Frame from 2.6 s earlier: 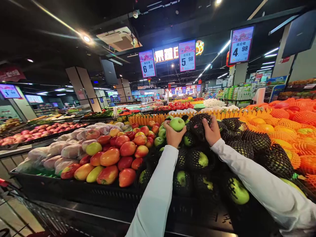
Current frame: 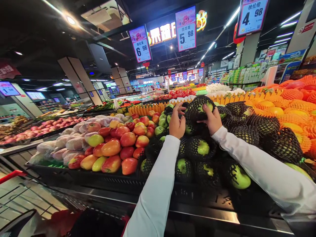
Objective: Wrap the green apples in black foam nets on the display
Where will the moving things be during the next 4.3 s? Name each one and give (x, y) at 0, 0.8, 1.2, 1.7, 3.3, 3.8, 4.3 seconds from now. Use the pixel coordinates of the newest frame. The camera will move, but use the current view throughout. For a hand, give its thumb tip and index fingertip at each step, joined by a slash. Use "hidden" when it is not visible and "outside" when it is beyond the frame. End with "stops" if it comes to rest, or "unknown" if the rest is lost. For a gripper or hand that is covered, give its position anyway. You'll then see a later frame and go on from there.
green apple: (202, 109) (197, 112) (197, 116) (181, 112) (181, 128) stops
black foam net: (199, 109) (195, 111) (196, 116) (181, 112) (182, 129) stops
left hand: (185, 115)/(183, 104) (184, 115)/(187, 108) (202, 130)/(192, 105) (188, 117)/(175, 103) (165, 128)/(163, 126) (165, 126)/(161, 125) (164, 129)/(160, 126)
right hand: (201, 107)/(205, 105) (195, 111)/(198, 102) (193, 115)/(195, 112) (192, 117)/(195, 105) (184, 135)/(181, 124) stops

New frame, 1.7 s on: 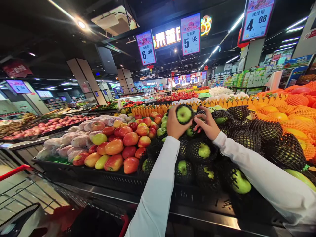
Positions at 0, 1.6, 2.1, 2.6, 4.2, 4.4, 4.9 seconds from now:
green apple: (184, 115) (183, 130) stops
black foam net: (184, 114) (184, 131) (183, 131) (184, 130) (187, 131) stops
green apple: hidden hidden hidden hidden (166, 110) (169, 111) (178, 110)
black foam net: hidden hidden hidden hidden hidden (182, 96) (221, 99)
left hand: (190, 119)/(178, 106) (167, 130)/(165, 127) (167, 127)/(164, 126) (166, 130)/(163, 127) (173, 112)/(164, 102) (175, 114)/(166, 102) (184, 116)/(178, 101)
right hand: (194, 119)/(198, 107) (186, 137)/(183, 126) (186, 138)/(182, 126) (185, 138)/(182, 126) (180, 97)/(183, 96) (185, 96)/(188, 95) (231, 103)/(228, 95)

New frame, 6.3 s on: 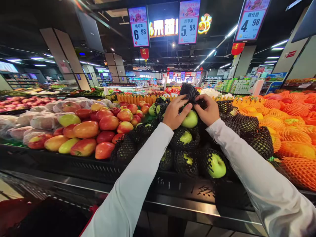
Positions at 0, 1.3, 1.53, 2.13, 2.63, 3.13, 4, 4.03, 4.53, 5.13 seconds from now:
green apple: (190, 119) (190, 119) (190, 119) (190, 119) (190, 119) (190, 119) (190, 119) (190, 119) (187, 116) (191, 112)
black foam net: (190, 94) (196, 96) (202, 97) (208, 105) (199, 105) (192, 99) (187, 111) (187, 111) (185, 112) (188, 113)
left hand: (192, 105)/(191, 102) (180, 110)/(191, 111) (177, 107)/(184, 104) (196, 106)/(193, 107) (192, 100)/(189, 102) (173, 92)/(174, 97) (175, 111)/(176, 111) (175, 111)/(177, 111) (176, 110)/(178, 111) (178, 103)/(179, 105)
right hand: (197, 105)/(196, 101) (205, 94)/(204, 95) (211, 93)/(207, 97) (204, 99)/(202, 100) (201, 100)/(200, 97) (207, 95)/(206, 102) (194, 98)/(201, 113) (195, 97)/(203, 114) (182, 114)/(188, 117) (196, 101)/(193, 108)

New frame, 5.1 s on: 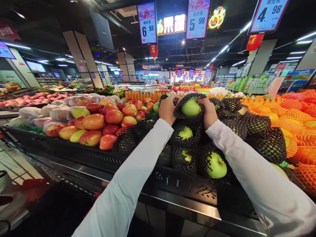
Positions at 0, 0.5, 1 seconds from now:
green apple: (191, 107) (200, 98) (188, 102)
black foam net: (190, 110) (202, 100) (193, 102)
left hand: (180, 99)/(181, 102) (204, 116)/(201, 86) (198, 111)/(191, 90)
right hand: (199, 96)/(196, 104) (206, 90)/(208, 91) (200, 91)/(197, 89)

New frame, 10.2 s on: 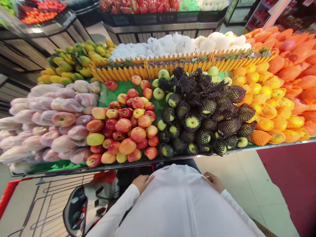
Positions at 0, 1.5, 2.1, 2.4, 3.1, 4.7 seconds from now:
green apple in black net: (173, 130) (173, 130) (174, 131) (174, 130) (181, 136) (196, 133)
green apple: (162, 124) (162, 124) (162, 124) (162, 124) (162, 124) (173, 126)
left hand: (153, 176)/(149, 185) (168, 110)/(165, 104) (172, 132)/(177, 132) (174, 139)/(172, 127) (185, 146)/(177, 131) (177, 131)/(171, 119)
right hand: (202, 177)/(205, 181) (182, 134)/(182, 124) (182, 134)/(182, 124) (182, 134)/(182, 124) (187, 144)/(189, 141) (191, 139)/(206, 125)

